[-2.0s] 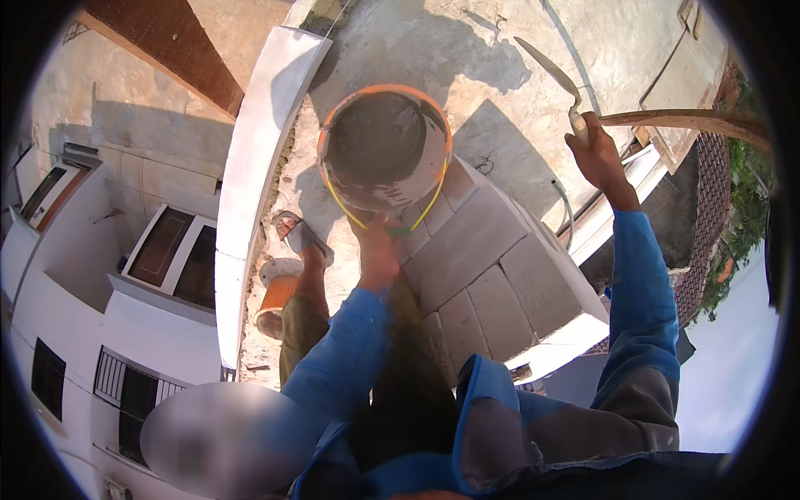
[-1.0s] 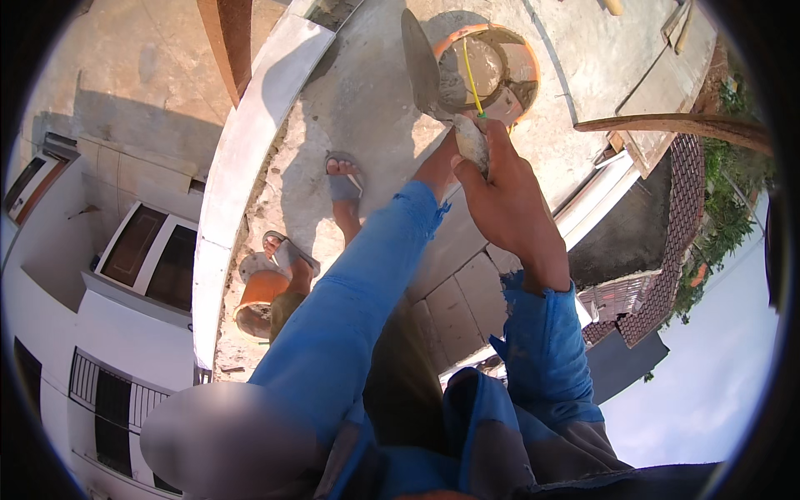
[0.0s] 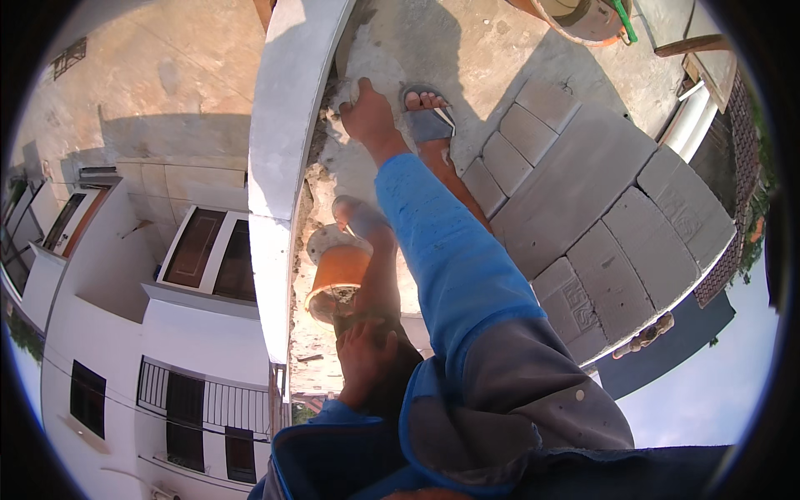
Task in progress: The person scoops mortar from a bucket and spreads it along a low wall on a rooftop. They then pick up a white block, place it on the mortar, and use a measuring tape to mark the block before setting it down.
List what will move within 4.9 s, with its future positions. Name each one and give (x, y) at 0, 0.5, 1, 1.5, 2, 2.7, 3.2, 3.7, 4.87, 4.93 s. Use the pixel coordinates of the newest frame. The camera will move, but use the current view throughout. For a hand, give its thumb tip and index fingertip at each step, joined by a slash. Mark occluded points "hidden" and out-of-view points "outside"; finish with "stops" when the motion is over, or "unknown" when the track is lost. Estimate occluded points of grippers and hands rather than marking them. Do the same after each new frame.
steel trowel with wooden handle: (346, 65) (389, 34) (346, 94) (330, 179) (320, 243) (328, 205) (335, 218) (338, 193) (343, 280) (341, 283)
left hand: (393, 334)/(379, 321) (398, 334)/(385, 322) (400, 338)/(389, 325) (391, 350)/(385, 337) (411, 349)/(402, 334) (423, 357)/(415, 347) (431, 358)/(423, 349) (433, 361)/(424, 350) (410, 327)/(404, 322) (392, 319)/(388, 320)
right hand: (344, 105)/(361, 83) (403, 76)/(421, 53) (360, 135)/(370, 107) (340, 207)/(344, 186) (328, 253)/(334, 223) (343, 231)/(348, 207) (363, 230)/(353, 209) (343, 190)/(334, 174) (362, 282)/(346, 274) (360, 285)/(344, 278)

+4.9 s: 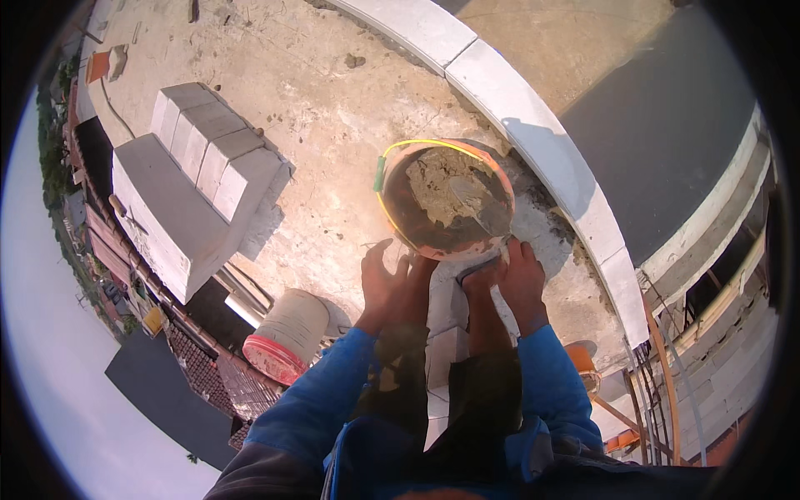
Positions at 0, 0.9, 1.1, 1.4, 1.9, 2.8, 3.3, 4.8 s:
steel trowel with wooden handle: (474, 206) (421, 134) (342, 53) outside outside (482, 131) hidden (371, 72)
orange mortar bucket with yellow handle: (448, 199) (448, 199) (448, 199) (448, 199) (448, 199) (448, 199) (418, 189) (348, 177)
left hand: (404, 262)/(386, 242) (346, 356)/(343, 352) (305, 317)/(307, 314) (293, 339)/(298, 336) (305, 344)/(311, 342) (307, 192)/(311, 187) (380, 167)/(383, 180) (299, 159)/(276, 143)
right hand: (499, 261)/(507, 242) (441, 199)/(449, 166) (358, 83)/(365, 58) (276, 2)/outside (294, 2)/outside (503, 167)/(514, 159) (308, 23)/(310, 9) (386, 95)/(404, 88)

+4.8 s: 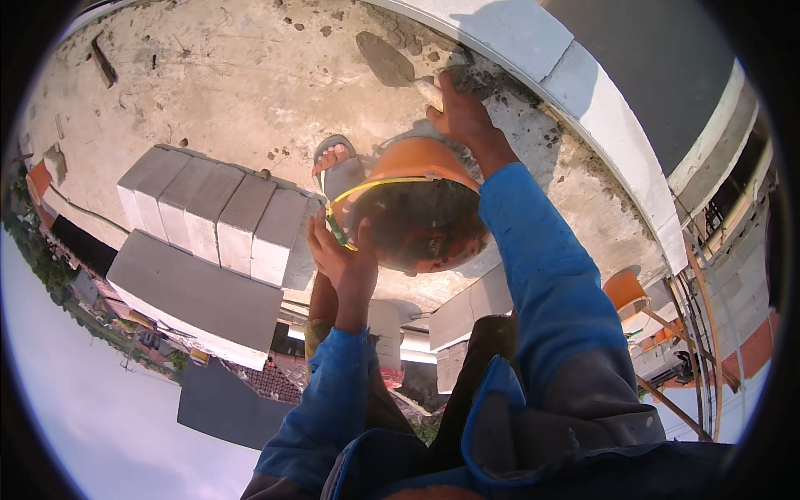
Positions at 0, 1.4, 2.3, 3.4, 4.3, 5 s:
steel trowel with wooden handle: (396, 67) (480, 151) (452, 204) (521, 125) (506, 113) (456, 251)
left hand: (363, 220)/(321, 205) (307, 182)/(299, 173) (306, 174)/(298, 161) (355, 174)/(334, 158) (371, 175)/(344, 159) (337, 172)/(319, 161)
right hand: (430, 97)/(444, 79) (508, 178)/(513, 166) (496, 243)/(506, 218) (535, 159)/(535, 157) (525, 143)/(534, 128) (489, 289)/(486, 269)

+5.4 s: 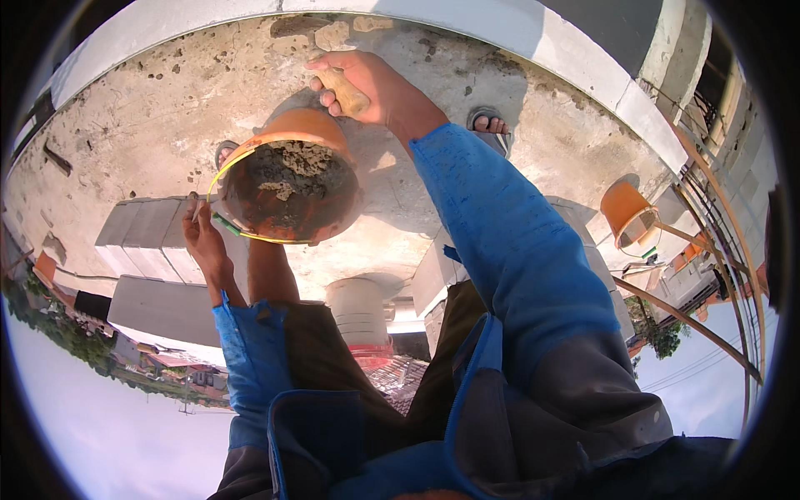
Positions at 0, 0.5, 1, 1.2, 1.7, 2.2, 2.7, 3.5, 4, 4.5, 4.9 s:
steel trowel with wooden handle: (319, 56) (523, 103) (594, 114) (481, 72) (421, 103) (381, 56) (524, 103) (534, 89) (442, 182) (350, 184) (498, 91)
left hand: (201, 204)/(196, 201) (222, 245)/(207, 236) (293, 314)/(276, 302) (298, 312)/(280, 299) (298, 308)/(281, 295) (313, 297)/(293, 284) (313, 297)/(293, 281) (331, 297)/(311, 285) (313, 300)/(295, 288) (309, 302)/(293, 291) (335, 293)/(315, 281)
right hand: (314, 61)/(308, 71) (528, 93)/(516, 93) (598, 112)/(596, 117) (499, 59)/(495, 56) (432, 130)/(434, 123) (392, 71)/(395, 70) (533, 122)/(530, 116) (547, 101)/(548, 85) (482, 210)/(487, 187) (405, 202)/(400, 181) (516, 115)/(507, 109)

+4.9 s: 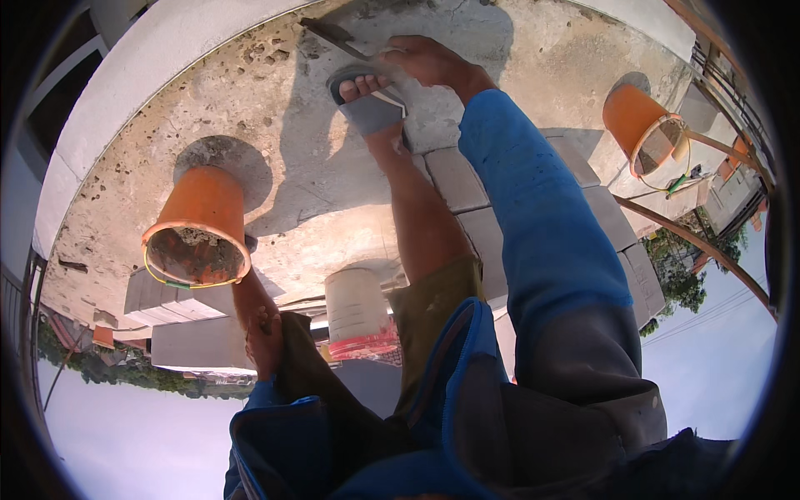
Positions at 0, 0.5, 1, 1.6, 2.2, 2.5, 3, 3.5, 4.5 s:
steel trowel with wooden handle: (346, 46) (548, 49) hidden hidden (392, 44) (597, 64) (571, 30) (412, 19) (248, 240)
left hand: (275, 317)/(261, 309) (265, 322)/(251, 315) (266, 336)/(255, 331) (246, 338)/(233, 330) (216, 332)/(203, 327) (307, 290)/(296, 272) (333, 292)/(319, 268) (216, 363)/(202, 350) (243, 370)/(229, 356)
right hand: (379, 62)/(380, 56) (553, 91)/(558, 81) (602, 46)/(612, 48) (431, 12)/(470, 1) (323, 93)/(366, 87) (574, 68)/(572, 73) (550, 40)/(562, 42) (376, 54)/(405, 46) (274, 279)/(271, 258)

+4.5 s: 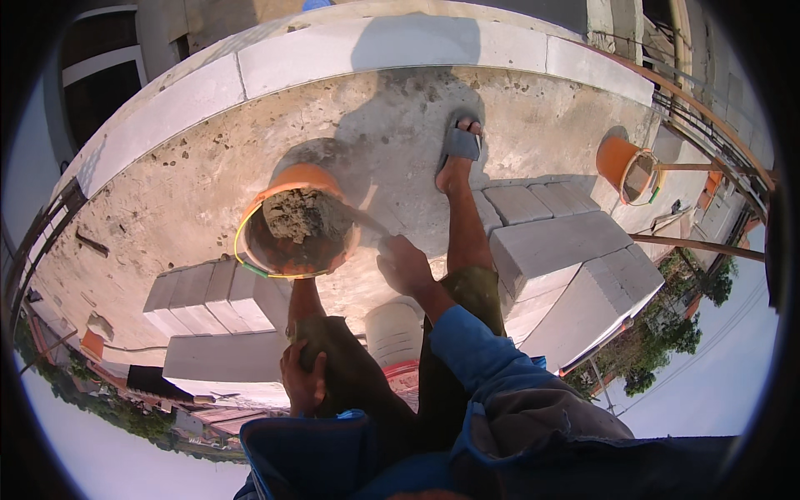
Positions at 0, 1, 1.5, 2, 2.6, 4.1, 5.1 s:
steel trowel with wooden handle: (365, 221) (421, 77) (433, 79) (357, 162) (176, 162) (68, 222) (97, 201)
orange mortar bucket with yellow handle: (300, 224) (300, 224) (300, 224) (300, 224) (298, 228) (103, 300) (106, 297)
left hand: (322, 357)/(305, 342) (367, 344)/(347, 331) (358, 348)/(338, 336) (336, 361)/(321, 347) (267, 253)/(254, 241) (106, 334)/(107, 331) (122, 357)/(126, 341)
right hand: (382, 259)/(383, 240) (442, 86)/(444, 77) (459, 94)/(465, 83) (381, 195)/(381, 177) (167, 158)/(173, 149) (73, 224)/(69, 212) (109, 225)/(107, 205)

